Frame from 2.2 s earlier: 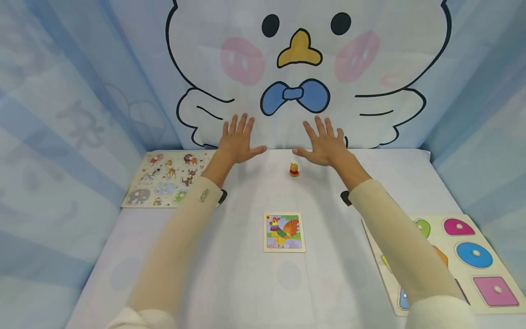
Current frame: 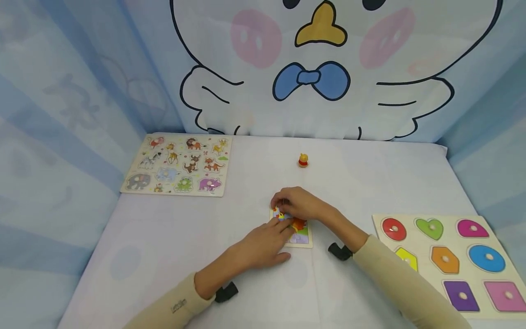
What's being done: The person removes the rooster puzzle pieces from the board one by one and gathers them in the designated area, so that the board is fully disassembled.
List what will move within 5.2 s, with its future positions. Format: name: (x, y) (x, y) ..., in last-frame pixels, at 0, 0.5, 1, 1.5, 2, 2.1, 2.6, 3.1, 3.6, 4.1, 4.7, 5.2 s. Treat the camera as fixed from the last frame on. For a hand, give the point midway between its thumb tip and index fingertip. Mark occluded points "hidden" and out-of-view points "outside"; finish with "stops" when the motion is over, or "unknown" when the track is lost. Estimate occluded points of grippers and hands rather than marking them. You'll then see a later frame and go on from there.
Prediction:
jigsaw piece with rooster head: (278, 215) (278, 214) (278, 213) (278, 213) (286, 209) (294, 204) (321, 207) (320, 208) (320, 208) (320, 208) hidden hidden
right hand: (278, 207) (280, 206) (281, 207) (281, 208) (293, 202) (301, 199) (328, 202) (325, 203) (325, 203) (324, 203) (298, 204) (287, 210)

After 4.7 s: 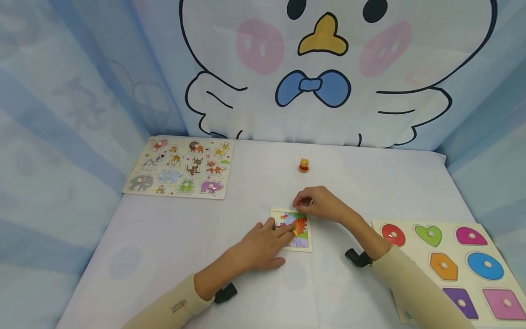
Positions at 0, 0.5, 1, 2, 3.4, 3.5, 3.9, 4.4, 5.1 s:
light blue sky jigsaw piece: (290, 218) (288, 217) (289, 219) (290, 219) (328, 209) (333, 210) stops
right hand: (298, 208) (287, 214) (289, 213) (290, 211) (333, 204) (339, 205) stops

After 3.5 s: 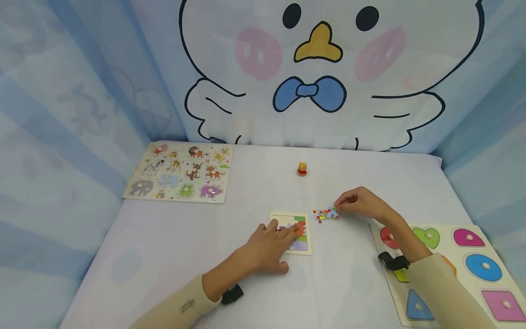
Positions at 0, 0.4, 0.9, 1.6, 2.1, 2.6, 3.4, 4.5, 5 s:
right hand: (337, 208) (337, 210) (336, 211) (337, 211) (334, 209) (298, 216) (297, 218) (300, 217) (306, 214)

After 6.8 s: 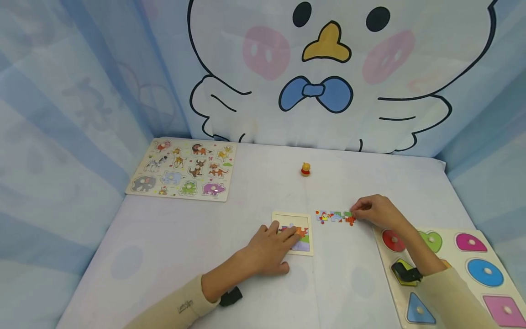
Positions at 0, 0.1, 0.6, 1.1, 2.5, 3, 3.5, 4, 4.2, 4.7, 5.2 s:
purple and yellow edge jigsaw piece: hidden hidden (283, 229) (283, 229) (283, 231) (284, 231) (291, 216) (324, 230) stops
right hand: (353, 213) (353, 213) (351, 209) (297, 219) (286, 227) (285, 227) (297, 212) (329, 225) stops

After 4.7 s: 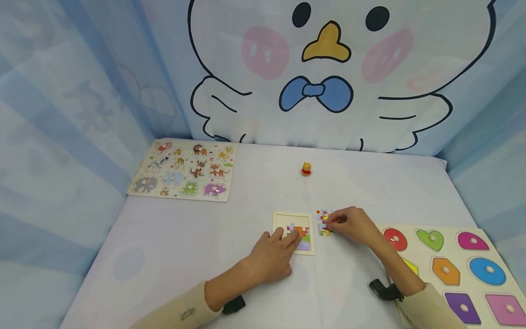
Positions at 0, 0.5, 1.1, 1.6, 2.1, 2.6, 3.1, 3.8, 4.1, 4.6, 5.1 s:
jigsaw piece with rooster body: (292, 229) (292, 229) (292, 229) (292, 231) (293, 231) (294, 230) (296, 231) (318, 219) (339, 229) stops
right hand: (328, 225) (329, 225) (318, 220) (298, 226) (298, 227) (299, 227) (300, 227) (322, 215) (343, 220) (345, 225) (344, 225)

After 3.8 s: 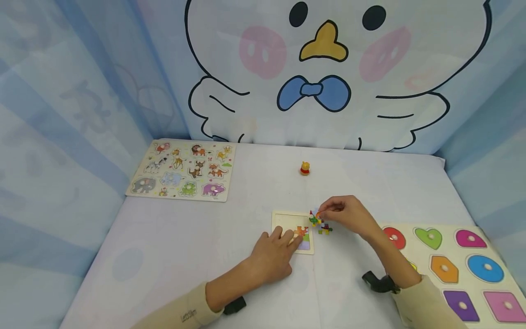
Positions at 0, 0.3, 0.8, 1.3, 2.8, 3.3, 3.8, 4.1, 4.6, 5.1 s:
jigsaw piece with rooster body: (316, 218) (338, 228) (340, 232) (339, 232) hidden hidden hidden hidden hidden hidden
right hand: (320, 214) (342, 219) (344, 224) (342, 224) (314, 225) (308, 228) stops

